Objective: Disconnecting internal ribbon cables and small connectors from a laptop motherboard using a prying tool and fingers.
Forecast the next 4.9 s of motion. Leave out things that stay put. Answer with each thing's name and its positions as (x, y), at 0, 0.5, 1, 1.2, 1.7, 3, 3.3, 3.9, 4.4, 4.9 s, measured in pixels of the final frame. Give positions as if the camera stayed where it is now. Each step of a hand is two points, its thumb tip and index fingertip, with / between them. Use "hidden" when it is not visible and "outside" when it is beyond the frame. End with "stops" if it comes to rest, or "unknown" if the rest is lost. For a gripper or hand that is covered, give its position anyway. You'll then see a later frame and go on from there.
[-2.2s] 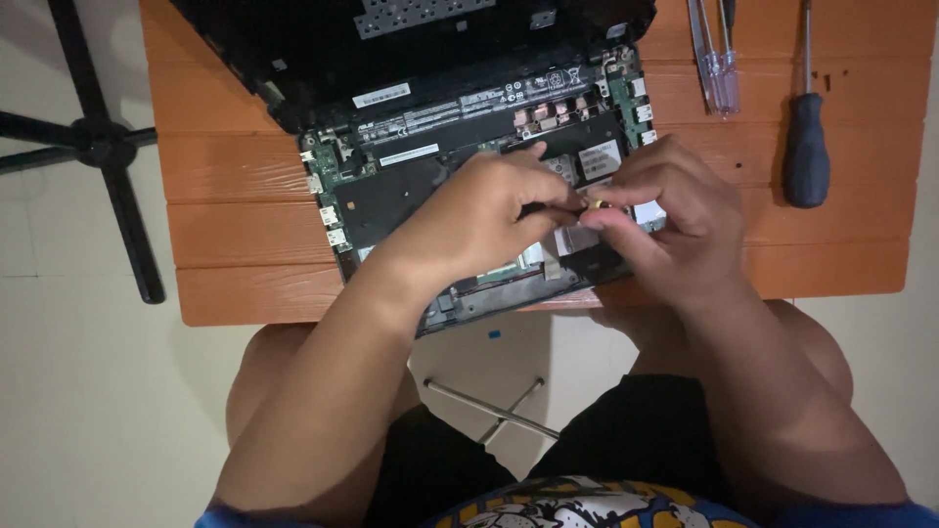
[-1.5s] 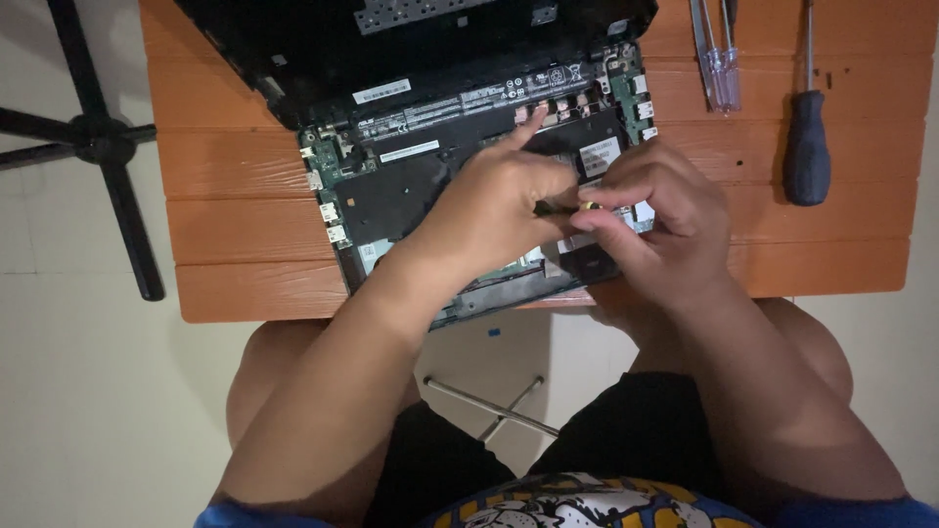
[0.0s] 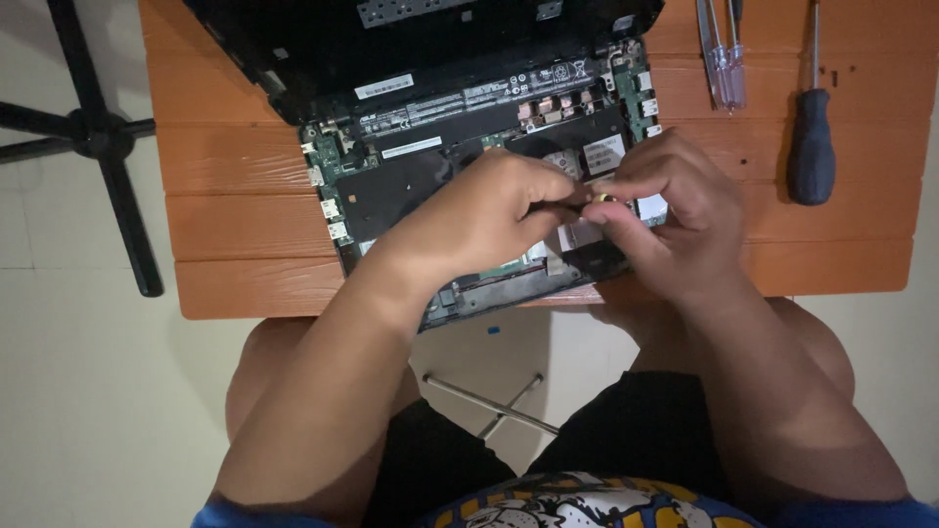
small black screwdriver with yellow cap: (574, 207) (606, 179) (648, 137) (647, 141) (644, 148) (686, 55) stops
small screwdriver with clear purple handle: (717, 50) (717, 50) (717, 50) (717, 50) (717, 50) (717, 50) (725, 46) (808, 41) (614, 175) (605, 179)
left hand: (575, 220)/(588, 224) (520, 253)/(535, 192) (516, 250)/(552, 214) (514, 249)/(553, 230) (516, 259)/(531, 228) (547, 231)/(537, 210) (547, 227)/(540, 212) (546, 246)/(550, 200) (545, 248)/(554, 188) (544, 248)/(551, 192)
right hand: (583, 205)/(598, 195) (634, 150)/(641, 148) (707, 79)/(681, 97) (707, 77)/(684, 97) (698, 83)/(675, 106) (717, 90)/(735, 81) (708, 96)/(728, 85) (861, 53)/(859, 59) (651, 168)/(625, 173) (637, 178)/(621, 169)

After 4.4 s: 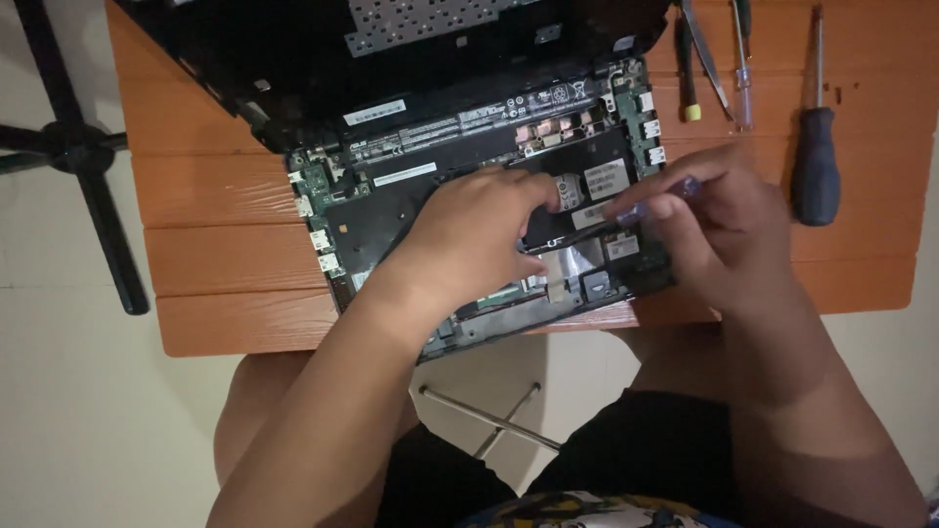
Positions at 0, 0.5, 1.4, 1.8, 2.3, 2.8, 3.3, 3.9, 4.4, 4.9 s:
small screwdriver with clear purple handle: (619, 219) (610, 222) (594, 241) (589, 242) (590, 244) (579, 247) (567, 243) (559, 247) (560, 260) (562, 246)
left hand: (544, 274)/(552, 213) (543, 274)/(549, 217) (566, 214)/(577, 202) (640, 264)/(656, 244) (525, 284)/(527, 220) (517, 278)/(531, 216) (519, 276)/(538, 206) (521, 280)/(536, 207) (560, 248)/(574, 233) (585, 259)/(603, 230)
right hand: (655, 203)/(627, 204) (641, 213)/(622, 200) (606, 248)/(600, 227) (604, 252)/(615, 244) (594, 255)/(580, 218) (566, 362)/(659, 306) (631, 279)/(641, 258) (612, 258)/(644, 247) (628, 262)/(579, 242) (600, 258)/(682, 257)

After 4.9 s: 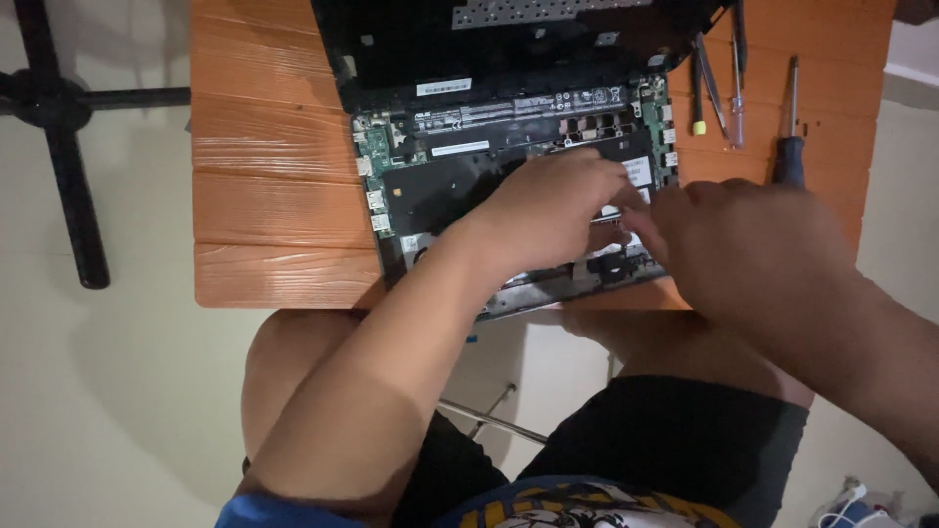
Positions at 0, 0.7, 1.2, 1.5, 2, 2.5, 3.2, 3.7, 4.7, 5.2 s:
small screwdriver with clear purple handle: (613, 217) (619, 219) (627, 221) (653, 227) (652, 231) (634, 220) (638, 224) (655, 218) (667, 216) (668, 210)
left hand: (621, 236)/(635, 213) (654, 235)/(629, 222) (666, 237)/(633, 229) (651, 237)/(661, 234) (641, 241)/(646, 239) (566, 233)/(595, 204) (556, 218)/(588, 228) (563, 226)/(588, 217) stops
right hand: (634, 236)/(704, 239) (643, 237)/(719, 241) (669, 248)/(721, 251) (665, 252)/(732, 251) (663, 261)/(740, 248) (707, 258)/(684, 242) (650, 248)/(653, 219) (644, 229)/(642, 215) (674, 211)/(663, 206) (671, 205)/(658, 206)

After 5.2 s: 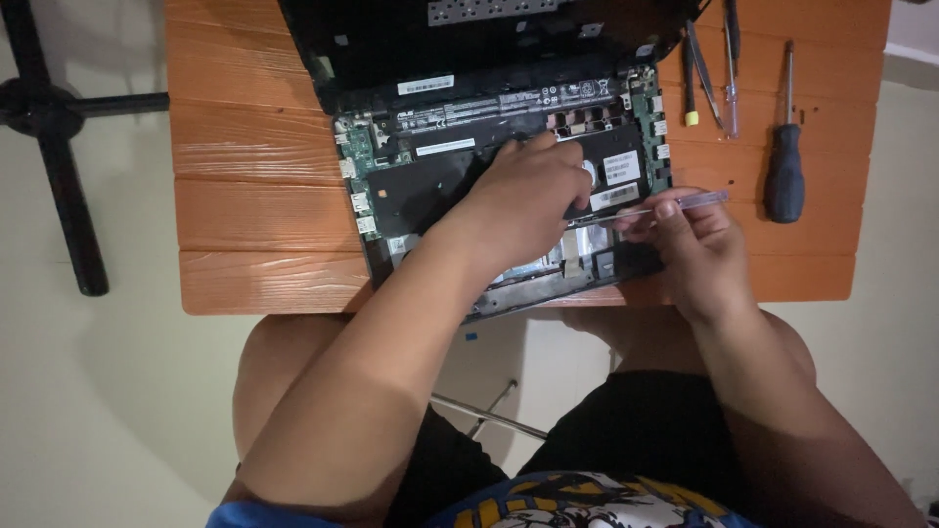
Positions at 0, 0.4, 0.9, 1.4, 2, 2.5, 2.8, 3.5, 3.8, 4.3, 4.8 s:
small screwdriver with clear purple handle: (657, 207) (655, 209) (642, 223) (639, 210) (640, 204) (657, 194) (654, 197) (634, 219) (635, 219) (635, 214) (626, 209)
left hand: (556, 223)/(578, 212) (556, 221)/(578, 210) (557, 223)/(577, 211) (574, 203)/(592, 202) (666, 233)/(675, 194) (559, 222)/(574, 191) (557, 211)/(569, 191) (673, 241)/(675, 231) (662, 240)/(644, 229) (623, 223)/(640, 232) (589, 222)/(601, 242)
right hand: (660, 201)/(647, 202) (656, 202)/(644, 202) (624, 226)/(624, 219) (632, 213)/(627, 206) (641, 217)/(636, 189) (667, 193)/(654, 186) (660, 195)/(645, 190) (638, 236)/(629, 219) (680, 232)/(683, 225) (659, 188)/(691, 240) (651, 187)/(682, 233)

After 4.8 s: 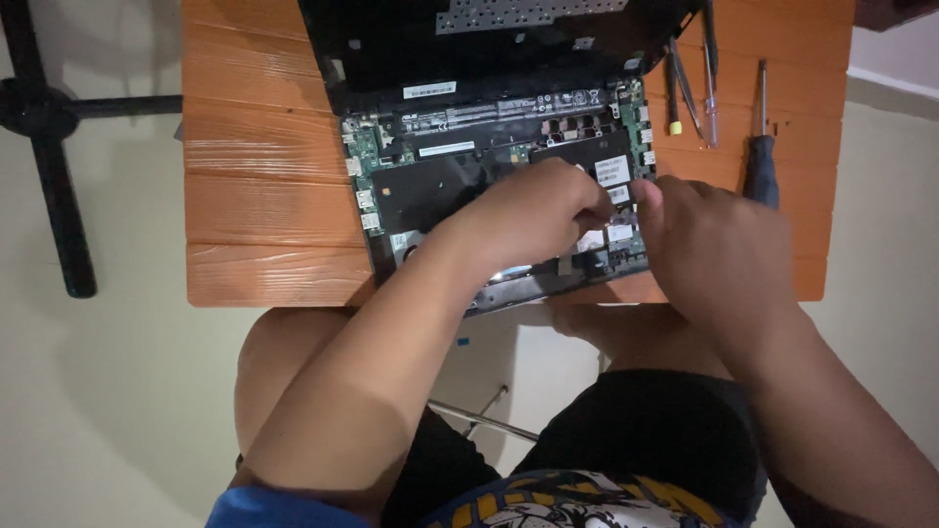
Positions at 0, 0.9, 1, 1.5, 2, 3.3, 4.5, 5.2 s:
left hand: (585, 223)/(596, 242) (612, 238)/(616, 224) (616, 228)/(639, 225) (629, 235)/(630, 225) (627, 231)/(645, 221) (631, 235)/(632, 229) (626, 228)/(648, 219) (646, 238)/(615, 225)
right hand: (643, 191)/(671, 234) (621, 216)/(669, 228) (629, 217)/(664, 221) (657, 231)/(684, 237) (669, 231)/(653, 226) (661, 241)/(673, 230) (652, 225)/(652, 229) (638, 228)/(657, 235)

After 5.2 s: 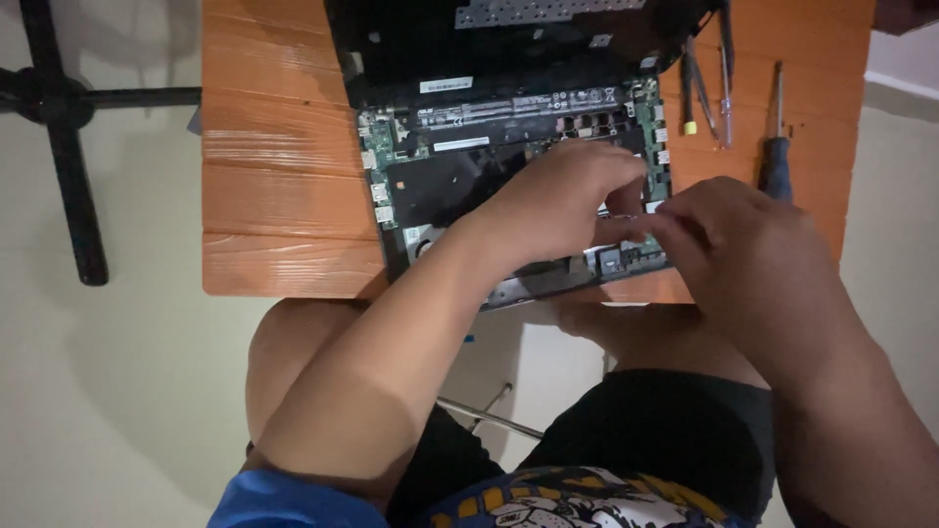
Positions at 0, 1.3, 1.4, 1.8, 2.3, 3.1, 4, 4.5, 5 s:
small black screwdriver with yellow cap: (687, 92) (687, 92) (687, 92) (687, 92) (668, 102) hidden (814, 210) (847, 186) (805, 192)
small screwdriver with clear purple handle: (634, 216) (772, 130) (738, 148) hidden hidden (709, 135) stops
left hand: (657, 235)/(626, 221) (576, 237)/(557, 238) (576, 241)/(557, 240) (577, 239)/(558, 238) (554, 227)/(566, 207) (562, 218)/(560, 196) stops
right hand: (649, 224)/(669, 232) (774, 124)/(738, 147) (712, 163)/(724, 154) (692, 147)/(716, 135) (678, 117)/(681, 109) (912, 146)/outside (767, 185)/(783, 204) (836, 168)/(816, 174) (770, 192)/(775, 194)

